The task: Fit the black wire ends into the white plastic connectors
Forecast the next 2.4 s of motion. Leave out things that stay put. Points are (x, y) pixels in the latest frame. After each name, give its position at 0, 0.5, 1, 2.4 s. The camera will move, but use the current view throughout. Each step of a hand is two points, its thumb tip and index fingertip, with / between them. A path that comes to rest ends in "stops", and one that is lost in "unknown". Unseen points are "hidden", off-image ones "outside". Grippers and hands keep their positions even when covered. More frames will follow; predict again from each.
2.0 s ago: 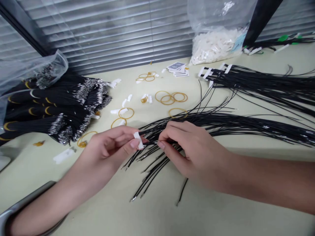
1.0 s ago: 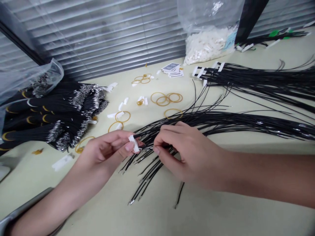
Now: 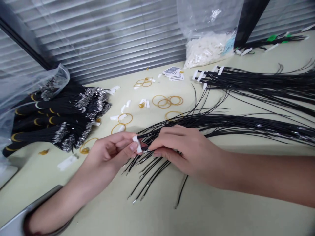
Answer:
small bunch of black wires: (147, 149) (148, 148) (149, 151) (151, 154)
left hand: (141, 145)/(144, 141) (141, 145)/(144, 140) (142, 147)/(146, 143) (146, 149)/(150, 143)
right hand: (157, 148)/(152, 152) (163, 149)/(156, 154) (163, 150)/(154, 154) (159, 153)/(155, 155)

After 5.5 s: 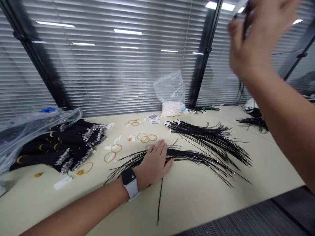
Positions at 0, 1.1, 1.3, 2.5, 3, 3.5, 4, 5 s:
white plastic connector: (133, 138) (133, 138) (135, 137) (121, 162) (124, 165) (124, 167) (127, 171) (127, 173)
left hand: (173, 160)/(168, 146) (134, 172)/(135, 161) (117, 159)/(120, 151) (118, 161)/(121, 159) (120, 164)/(124, 164) (121, 166)/(124, 163) (124, 171)/(127, 166) (124, 174)/(127, 172)
right hand: (216, 36)/(229, 26) (144, 133)/(147, 133) (133, 138)/(135, 136) (132, 176)/(133, 180) (136, 163)/(134, 166) (136, 161)/(136, 163) (136, 162)/(138, 165) (136, 165)/(135, 169)

